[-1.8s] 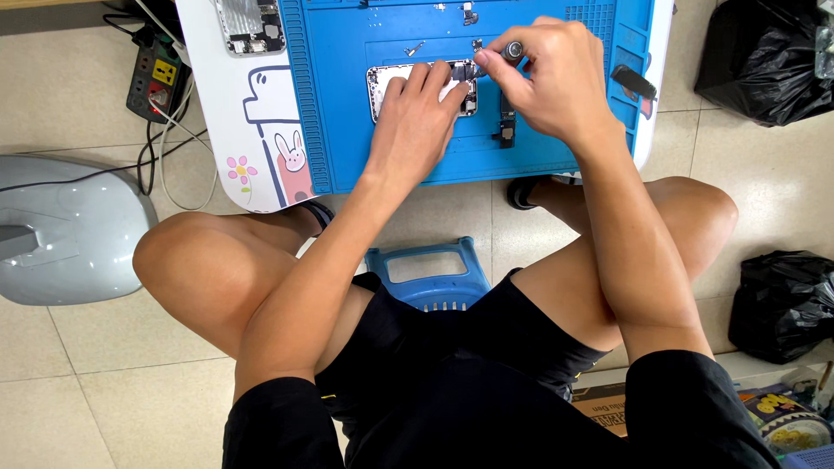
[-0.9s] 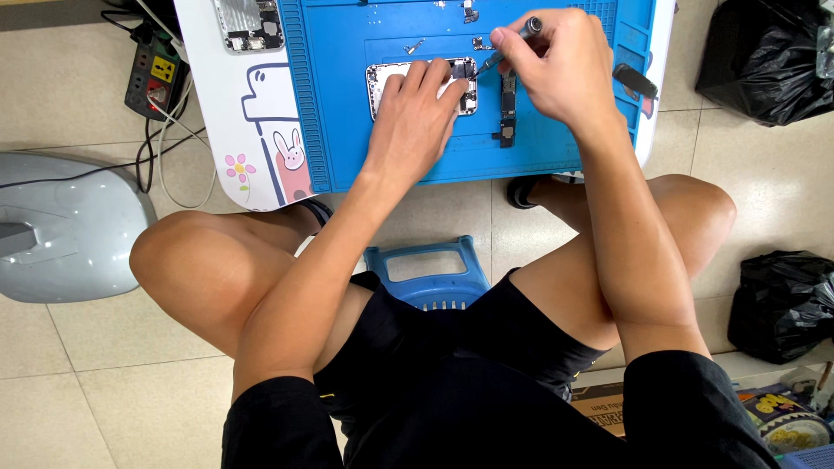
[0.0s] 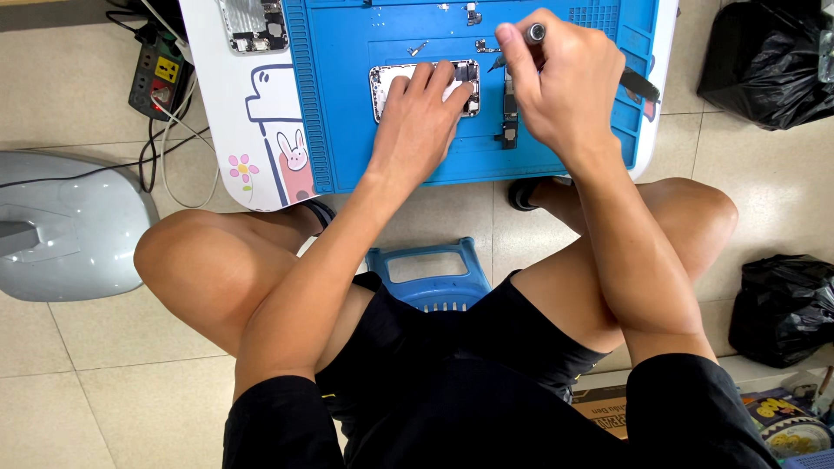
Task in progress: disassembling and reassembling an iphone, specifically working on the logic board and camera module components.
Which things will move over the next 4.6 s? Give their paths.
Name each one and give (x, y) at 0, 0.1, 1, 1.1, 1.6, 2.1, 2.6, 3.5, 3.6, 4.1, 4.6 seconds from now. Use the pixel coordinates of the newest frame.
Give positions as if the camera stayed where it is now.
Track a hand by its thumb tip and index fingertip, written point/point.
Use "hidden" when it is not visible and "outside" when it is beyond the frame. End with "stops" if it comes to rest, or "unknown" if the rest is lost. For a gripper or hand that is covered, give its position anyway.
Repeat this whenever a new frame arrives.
blue metal precision screwdriver: (521, 46) (526, 43) (543, 34) (544, 34) (543, 34) (558, 26) (604, 31) (546, 74) stops
left hand: (451, 112)/(466, 84) (449, 113)/(464, 86) (463, 132)/(449, 139) (453, 124)/(446, 139) (446, 122)/(448, 133) (477, 124)/(470, 125) (479, 92)/(477, 113) (460, 72)/(472, 83) (462, 74)/(475, 83) stops
right hand: (503, 27)/(518, 49) (511, 23)/(525, 48) (523, 15)/(530, 39) (525, 15)/(531, 39) (523, 16)/(529, 38) outside/(559, 46) (591, 33)/(599, 14) (533, 69)/(524, 63) stops

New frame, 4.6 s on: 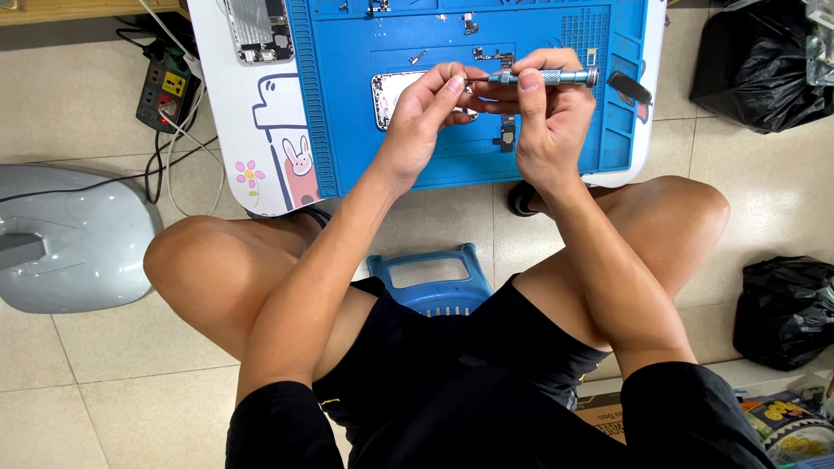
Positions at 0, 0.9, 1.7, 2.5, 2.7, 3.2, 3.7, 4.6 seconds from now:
blue metal precision screwdriver: (538, 77) (543, 91) (566, 78) (513, 69) (510, 70) (507, 71) (504, 74) (501, 77)
left hand: (460, 80)/(477, 85) (464, 86)/(477, 88) (450, 78)/(459, 69) (454, 113)/(463, 92) stops
right hand: (525, 72)/(519, 69) (528, 84)/(524, 78) (557, 70)/(546, 66) (491, 67)/(501, 68) (487, 70)/(495, 69) (486, 72)/(493, 71) (484, 72)/(490, 73) (475, 66)/(494, 64)

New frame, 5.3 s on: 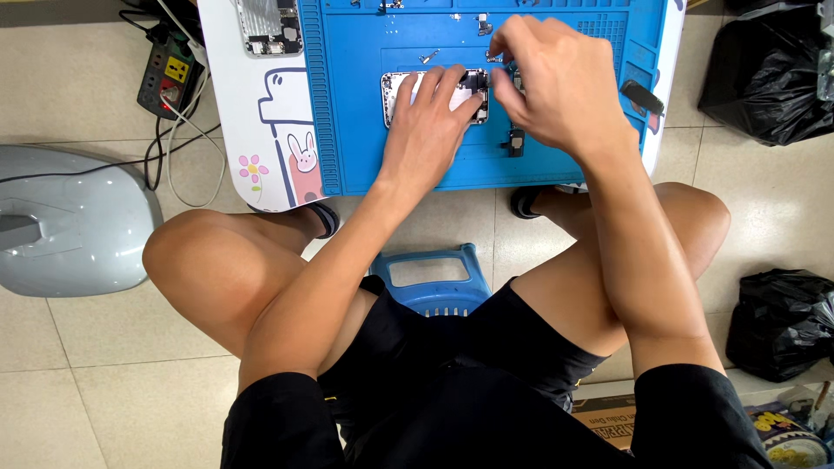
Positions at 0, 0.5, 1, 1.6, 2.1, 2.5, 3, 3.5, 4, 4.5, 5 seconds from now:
blue metal precision screwdriver: (512, 73) (496, 76) (502, 77) (509, 77) (495, 84) hidden hidden hidden hidden hidden hidden
right hand: (502, 70)/(505, 49) (491, 69)/(496, 73) (482, 57)/(482, 50) (493, 76)/(509, 69) (493, 85)/(502, 67) (484, 71)/(520, 75) (489, 89)/(513, 82) (494, 81)/(507, 76) (492, 87)/(502, 95) (474, 88)/(511, 91) (489, 94)/(520, 100)

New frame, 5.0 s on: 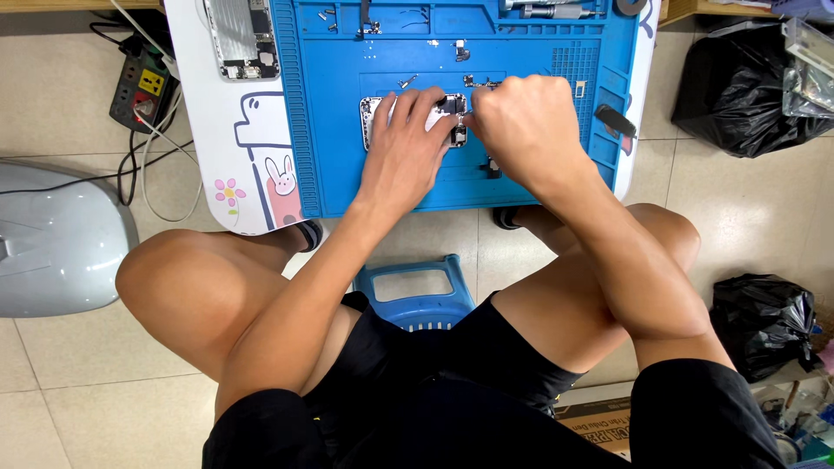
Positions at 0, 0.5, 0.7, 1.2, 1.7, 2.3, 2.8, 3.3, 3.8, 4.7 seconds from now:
blue metal precision screwdriver: hidden (471, 114) hidden hidden hidden (495, 103) (561, 98) (577, 114) (586, 107) (577, 126)
left hand: (445, 143)/(451, 118) (445, 142)/(449, 120) (446, 143)/(448, 119) (446, 140)/(453, 115) (446, 143)/(449, 120) (443, 141)/(454, 126) (443, 141)/(450, 123) (440, 146)/(452, 121) (431, 169)/(428, 167) (421, 160)/(425, 162)
right hand: (469, 115)/(500, 122) (477, 117)/(487, 106) (480, 113)/(497, 111) (466, 112)/(498, 110) (464, 103)/(499, 107) (477, 99)/(494, 99) (543, 83)/(544, 89) (561, 104)/(568, 108) (624, 94)/(562, 95) (616, 96)/(531, 105)

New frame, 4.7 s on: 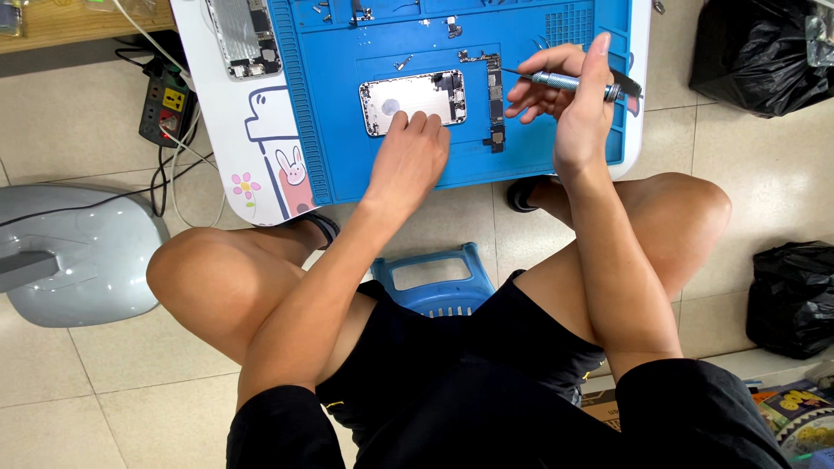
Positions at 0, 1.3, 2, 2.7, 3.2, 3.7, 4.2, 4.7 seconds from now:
blue metal precision screwdriver: (568, 83) (541, 97) (533, 94) (516, 85) (527, 58) (552, 53) (664, 57) outside
left hand: (425, 144)/(429, 146) (415, 156)/(423, 152) (415, 148)/(420, 155) (411, 151)/(417, 158) (411, 153)/(412, 160) (404, 149)/(416, 155) (405, 146)/(417, 156) (435, 132)/(432, 143)
right hand: (602, 45)/(522, 70) (568, 58)/(496, 87) (560, 63)/(492, 84) (536, 53)/(476, 75) (546, 29)/(491, 52) (577, 21)/(513, 44) (699, 28)/(627, 23) outside

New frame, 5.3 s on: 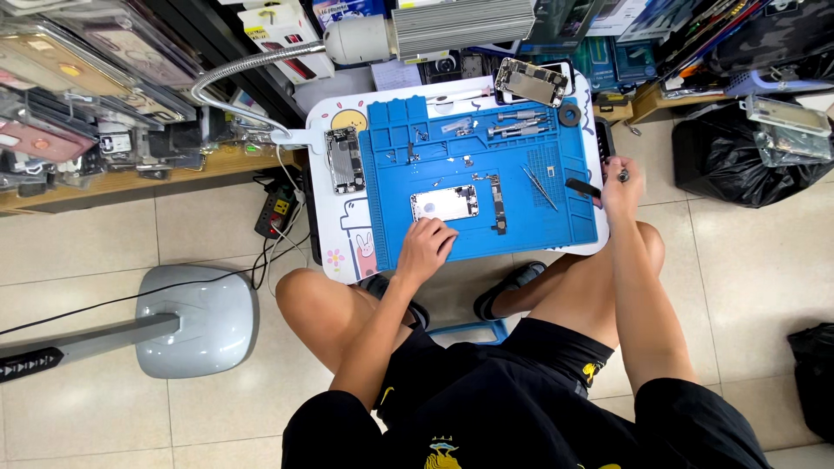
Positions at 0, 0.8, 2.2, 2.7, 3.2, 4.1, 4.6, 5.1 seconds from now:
blue metal precision screwdriver: (622, 173) (589, 195) (598, 196) (595, 198) (593, 201) (593, 198) stops
left hand: (455, 235)/(455, 237) (451, 243)/(450, 243) (458, 254)/(458, 247) (455, 252)/(456, 251) (456, 254)/(454, 250) (461, 249)/(458, 248) (460, 246)/(457, 251) (458, 243)/(453, 245)
right hand: (617, 157)/(610, 159) (571, 179)/(577, 185) (585, 174)/(586, 186) (574, 180)/(583, 187) (576, 182)/(582, 191) (575, 179)/(582, 188) (575, 177)/(581, 187) (589, 176)/(590, 183)

